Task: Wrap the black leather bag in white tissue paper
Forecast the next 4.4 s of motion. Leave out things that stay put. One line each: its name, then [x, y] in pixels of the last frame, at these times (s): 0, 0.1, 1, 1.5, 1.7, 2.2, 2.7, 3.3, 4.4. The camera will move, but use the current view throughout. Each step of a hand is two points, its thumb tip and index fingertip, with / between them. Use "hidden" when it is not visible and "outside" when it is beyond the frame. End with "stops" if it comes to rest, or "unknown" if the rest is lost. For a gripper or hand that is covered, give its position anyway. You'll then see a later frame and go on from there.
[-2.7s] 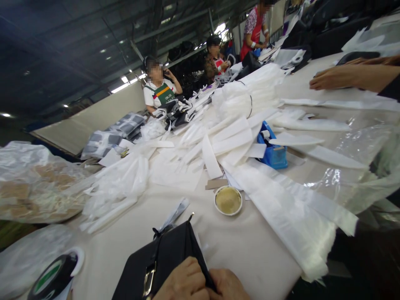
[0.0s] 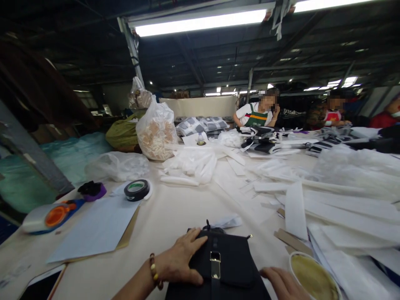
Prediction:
black leather bag: [217, 271] [217, 270] [211, 269] [209, 271] [208, 272] [212, 270] [213, 271] [214, 275] [215, 287]
left hand: [198, 289]/[206, 238] [201, 289]/[206, 240] [188, 269]/[183, 249] [192, 263]/[188, 252] [191, 266]/[189, 253] [189, 240]/[189, 255] [192, 248]/[189, 256] [197, 235]/[192, 251] [189, 246]/[186, 253]

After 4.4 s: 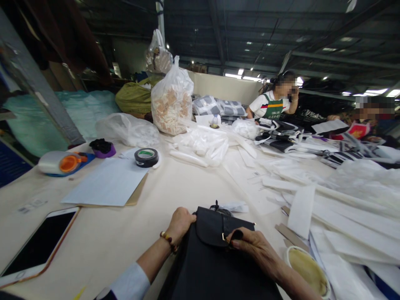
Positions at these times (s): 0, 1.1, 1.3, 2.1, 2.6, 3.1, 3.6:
left hand: [194, 217]/[191, 223] [195, 216]/[191, 223] [194, 216]/[191, 223] [194, 231]/[187, 241] [183, 250]/[180, 245] [183, 246]/[180, 243] [183, 246]/[181, 242]
right hand: [231, 240]/[228, 246] [226, 263]/[216, 268] [225, 258]/[219, 262] [225, 247]/[222, 254] [226, 246]/[225, 254] [229, 239]/[235, 249] [226, 248]/[228, 257]

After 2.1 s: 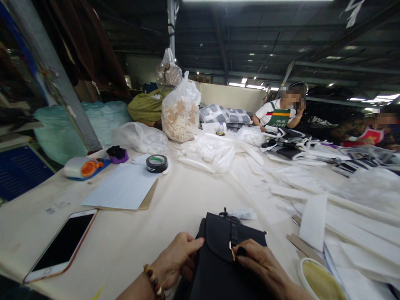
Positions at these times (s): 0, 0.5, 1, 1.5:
left hand: [207, 236]/[199, 246] [195, 255]/[192, 250] [195, 251]/[192, 248] [195, 251]/[192, 247]
right hand: [237, 254]/[234, 261] [238, 253]/[236, 261] [240, 245]/[247, 257] [239, 254]/[240, 264]

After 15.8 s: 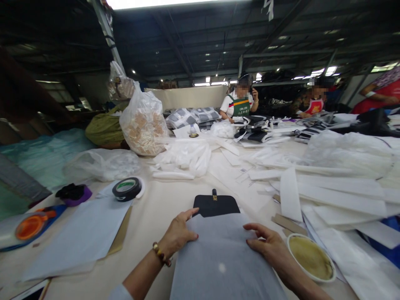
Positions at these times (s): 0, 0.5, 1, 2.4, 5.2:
white tissue paper sheet: [222, 258] [222, 260] [219, 256] [216, 250] hidden
left hand: [196, 239]/[199, 212] [197, 236]/[202, 244] [209, 258]/[202, 242] [207, 258]/[198, 240] [164, 183]/[164, 180]
right hand: [249, 240]/[244, 229] [253, 249]/[235, 234] [227, 248]/[225, 237] [224, 246]/[231, 241] unknown

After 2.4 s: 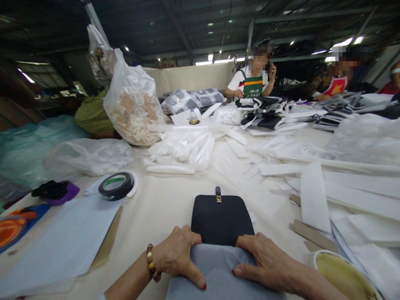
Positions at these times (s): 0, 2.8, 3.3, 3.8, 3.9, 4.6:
white tissue paper sheet: [220, 273] hidden hidden [210, 245] stops
curved white foam tube: [134, 187] [134, 187] [145, 175] [233, 211] [237, 213] [249, 216]
left hand: [209, 290]/[198, 256] [159, 180]/[158, 175] [150, 185]/[150, 182] [200, 226]/[211, 223] [203, 229]/[214, 225] [202, 252]/[213, 244]

